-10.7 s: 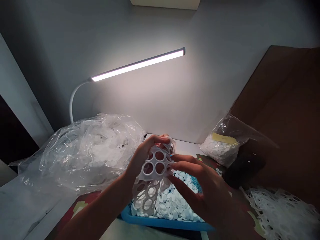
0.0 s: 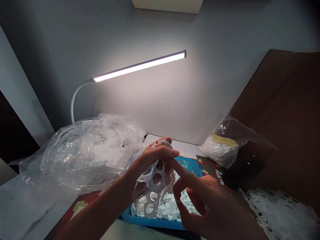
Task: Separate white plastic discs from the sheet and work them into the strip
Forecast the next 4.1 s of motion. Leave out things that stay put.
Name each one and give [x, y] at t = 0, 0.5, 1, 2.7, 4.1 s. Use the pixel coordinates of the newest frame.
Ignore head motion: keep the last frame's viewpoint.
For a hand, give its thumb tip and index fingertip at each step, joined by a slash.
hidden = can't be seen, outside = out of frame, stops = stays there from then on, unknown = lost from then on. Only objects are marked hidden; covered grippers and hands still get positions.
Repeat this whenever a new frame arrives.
white perforated plastic sheet: [155, 177] [157, 177] [154, 179] [156, 174] [164, 167]
right hand: [187, 199]/[168, 158] [188, 204]/[169, 160] [187, 204]/[162, 166] [175, 172]/[173, 163] [178, 161]/[177, 161]

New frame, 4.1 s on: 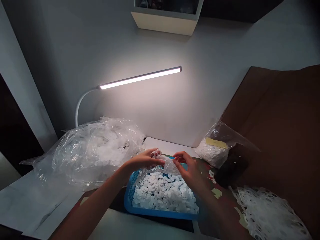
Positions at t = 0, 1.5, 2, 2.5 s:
white perforated plastic sheet: [162, 165] [163, 173] [161, 176] [162, 175]
left hand: [167, 162]/[160, 159] [168, 162]/[167, 161] unknown
right hand: [174, 160]/[174, 160] [165, 167]/[163, 166] [162, 173]/[160, 171] [164, 170]/[163, 168]

